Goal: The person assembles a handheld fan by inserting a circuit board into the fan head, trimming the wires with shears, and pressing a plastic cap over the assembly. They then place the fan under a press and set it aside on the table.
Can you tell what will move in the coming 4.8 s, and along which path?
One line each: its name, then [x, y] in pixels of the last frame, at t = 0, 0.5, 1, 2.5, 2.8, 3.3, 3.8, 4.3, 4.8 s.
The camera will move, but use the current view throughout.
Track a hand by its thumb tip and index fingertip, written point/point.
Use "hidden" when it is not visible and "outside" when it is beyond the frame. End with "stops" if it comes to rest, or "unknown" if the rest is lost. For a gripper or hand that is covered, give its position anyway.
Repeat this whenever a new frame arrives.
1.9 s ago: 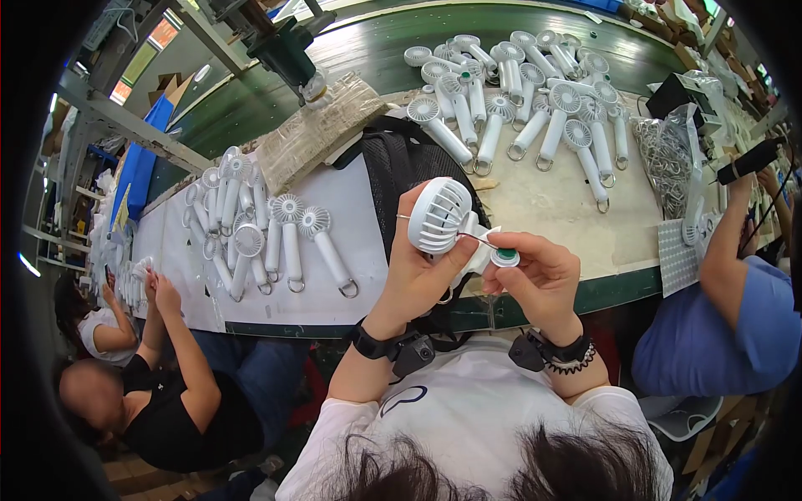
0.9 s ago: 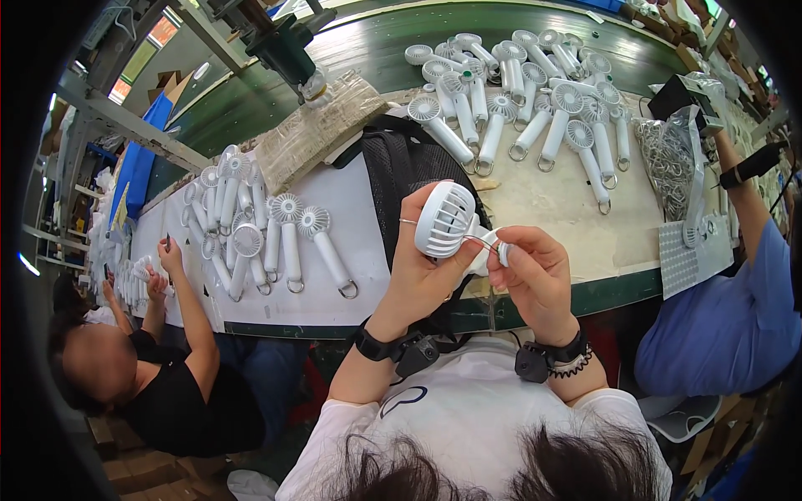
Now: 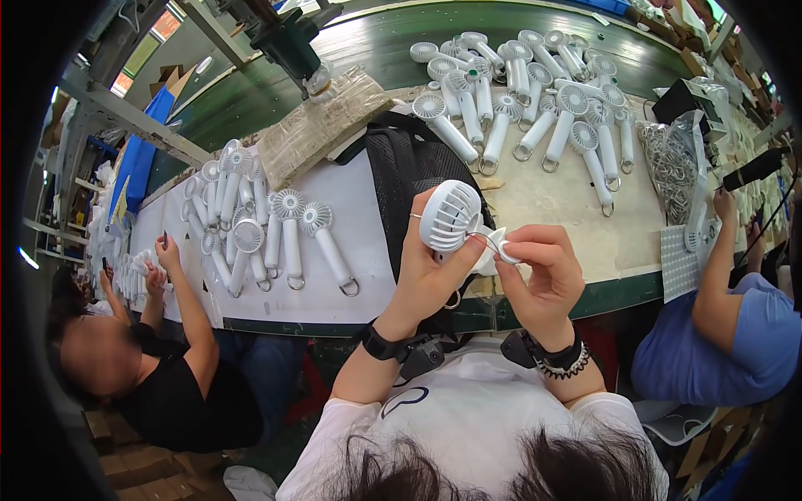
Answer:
white handheld fan: [449, 227] [446, 230] [450, 228] [466, 241] [469, 246] [470, 250] [473, 253] stops
round cap with green circuit board: [509, 252] [511, 250] [498, 258] [486, 273] [486, 269] [490, 264] [486, 268] [494, 263] [494, 262]
left hand: [478, 243]/[457, 199] [476, 244]/[457, 201] [481, 236]/[460, 203] [474, 253]/[471, 221] [473, 262]/[473, 223] [484, 276]/[474, 230] [486, 280]/[473, 243] [496, 277]/[470, 240] [496, 277]/[477, 242]
right hand: [499, 263]/[509, 246] [503, 267]/[511, 246] [502, 267]/[506, 256] [491, 278]/[489, 274] [495, 272]/[487, 267] [495, 272]/[493, 260] [505, 273]/[506, 261] [510, 265]/[510, 253] [512, 261]/[511, 252]

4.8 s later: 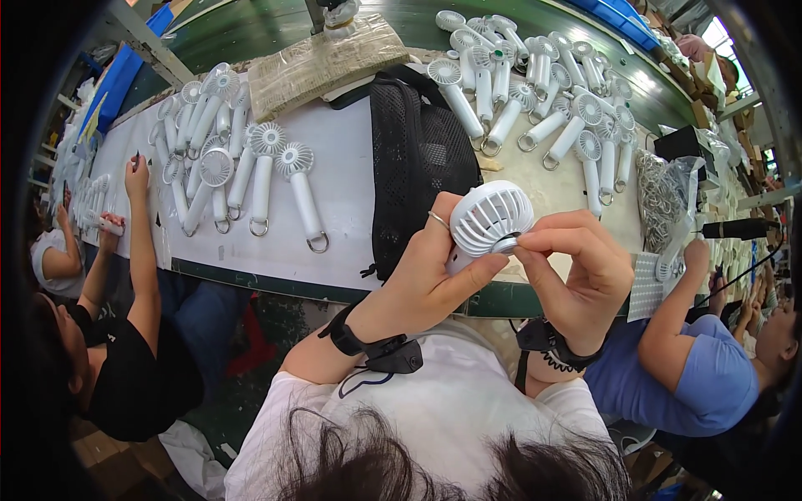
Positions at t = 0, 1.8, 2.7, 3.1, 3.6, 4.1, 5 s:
white handheld fan: [482, 232] [467, 233] [467, 226] [460, 227] [455, 226] [461, 231] [494, 280]
round cap with green circuit board: [505, 244] [484, 246] [487, 228] [493, 206] [489, 218] [492, 218] [533, 266]
left hand: [500, 261]/[482, 220] [477, 258]/[470, 219] [476, 239]/[461, 211] [472, 235]/[472, 215] [460, 248]/[457, 220] [466, 253]/[466, 226] [497, 304]/[503, 290]
right hand: [522, 247]/[528, 237] [488, 243]/[500, 187] [483, 229]/[481, 184] [490, 203]/[481, 166] [483, 219]/[476, 166] [485, 217]/[480, 173] [542, 279]/[538, 254]

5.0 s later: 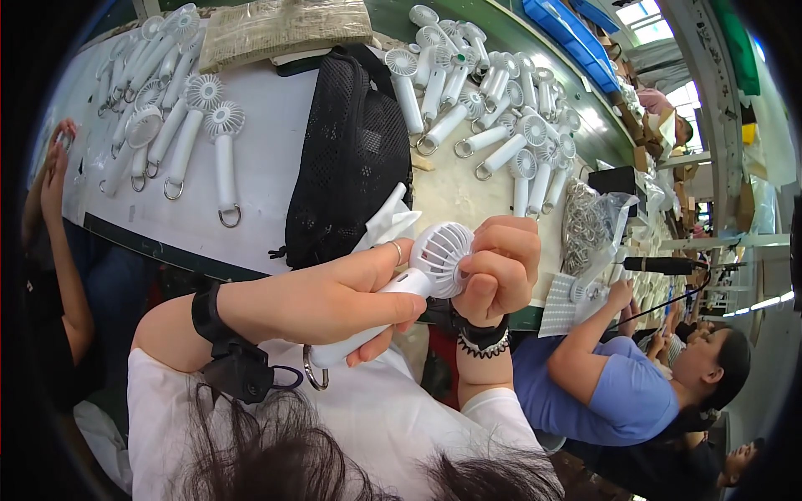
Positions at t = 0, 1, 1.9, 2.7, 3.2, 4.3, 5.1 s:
white handheld fan: [420, 279] [441, 303] [438, 314] [442, 314] [437, 298] [430, 257] [418, 242]
round cap with green circuit board: [465, 269] [490, 296] [485, 313] [490, 308] [482, 294] [455, 269] [443, 249]
left hand: [423, 306]/[427, 291] [439, 336]/[443, 306] [431, 344]/[439, 313] [435, 344]/[434, 304] [447, 333]/[432, 281] [443, 282]/[427, 237] [427, 261]/[421, 222]
right hand: [476, 284]/[469, 258] [510, 331]/[500, 286] [481, 328]/[490, 316] [479, 317]/[488, 312] [470, 307]/[483, 295] [447, 291]/[470, 241] [444, 257]/[453, 208]

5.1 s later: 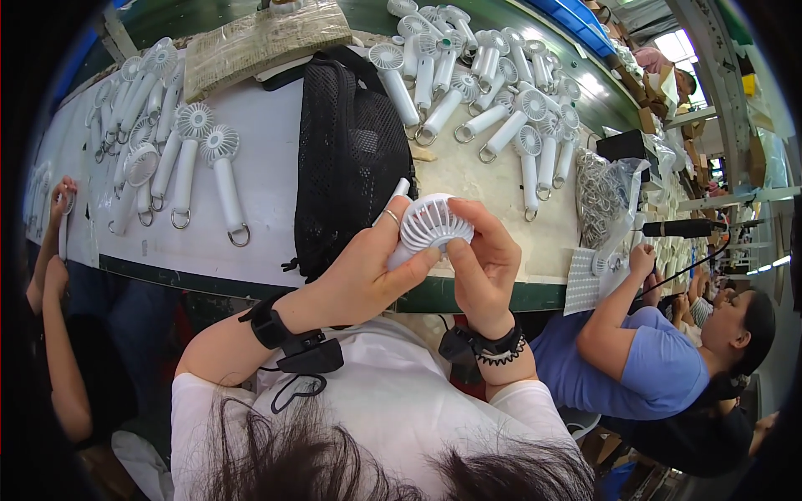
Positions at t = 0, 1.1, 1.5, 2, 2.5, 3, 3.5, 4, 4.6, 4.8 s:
white handheld fan: [421, 238] [410, 243] [405, 240] [404, 241] [413, 251] [416, 259] [412, 272] [413, 267] [407, 265] [405, 267]
round cap with green circuit board: [447, 243] [439, 223] [441, 225] [442, 225] [461, 241] [497, 267] [503, 274] [500, 272] stops
left hand: [433, 257]/[423, 217] [421, 237]/[427, 223] [422, 250]/[423, 228] [415, 253]/[417, 228] [419, 267]/[429, 230] [417, 283]/[435, 233] [418, 301]/[429, 239] [422, 298]/[429, 240] [417, 294]/[425, 237] [412, 297]/[421, 242]
right hand: [449, 251]/[452, 200] [441, 238]/[441, 181] [450, 237]/[450, 200] [455, 243]/[454, 210] [453, 251]/[468, 206] [461, 277]/[493, 243] [466, 280]/[503, 254] [465, 279]/[501, 259] [467, 292]/[532, 238] [458, 298]/[539, 239]

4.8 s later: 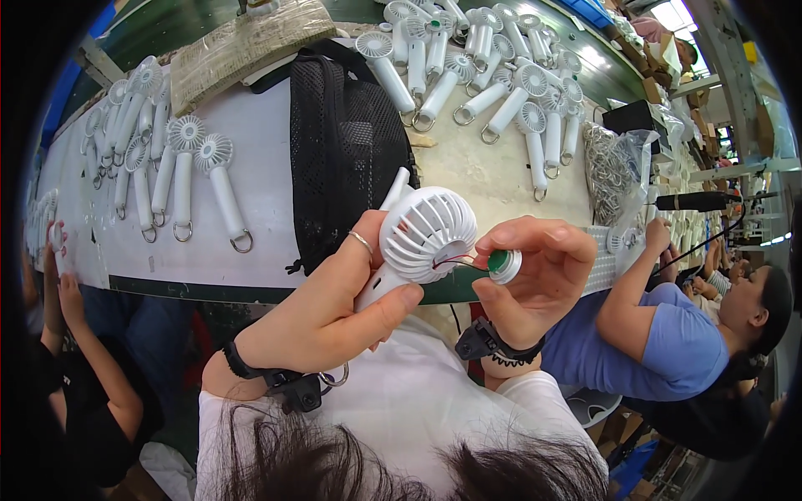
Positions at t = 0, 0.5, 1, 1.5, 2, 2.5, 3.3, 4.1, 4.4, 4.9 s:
white handheld fan: [407, 263] [409, 262] [411, 273] [409, 276] [433, 275] [430, 262] [425, 258] [450, 220] [473, 214] [515, 218]
round cap with green circuit board: [504, 264] [506, 258] [513, 259] [511, 263] [521, 264] [513, 264] [501, 257] [489, 259] [506, 253] [532, 263]
left hand: [416, 295]/[423, 235] [420, 289]/[424, 232] [420, 311]/[426, 243] [424, 316]/[429, 236] [441, 315]/[448, 228] [444, 306]/[451, 224] [432, 296]/[438, 216] [474, 257]/[464, 192] [501, 255]/[489, 194] [543, 262]/[520, 175]
right hand: [465, 293]/[548, 225] [465, 283]/[540, 232] [480, 289]/[516, 234] [486, 303]/[527, 248] [497, 296]/[539, 250] [497, 296]/[535, 247] [506, 273]/[512, 230] [475, 265]/[503, 245] [492, 260]/[521, 240] [521, 265]/[550, 249]

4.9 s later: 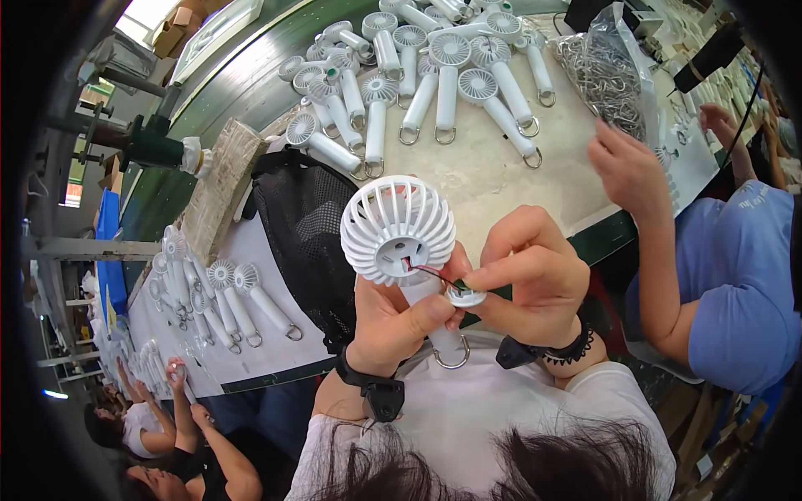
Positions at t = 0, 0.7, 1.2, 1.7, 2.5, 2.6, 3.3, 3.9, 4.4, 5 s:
white handheld fan: [410, 266] [399, 271] [398, 275] [396, 275] [405, 275] [406, 275] [400, 279] stops
round cap with green circuit board: [466, 294] [462, 312] [464, 313] [461, 310] [467, 298] [468, 298] [467, 296] [464, 297] [462, 299] hidden
left hand: [450, 304]/[421, 199] [446, 322]/[394, 188] [445, 326]/[397, 188] [441, 328]/[399, 188] [447, 318]/[401, 193] [447, 316]/[401, 194] [452, 315]/[381, 196] [448, 315]/[383, 199] [447, 311]/[390, 200] [442, 309]/[392, 198]
right hand: [466, 295]/[472, 275] [465, 313]/[465, 295] [455, 313]/[473, 286] stops

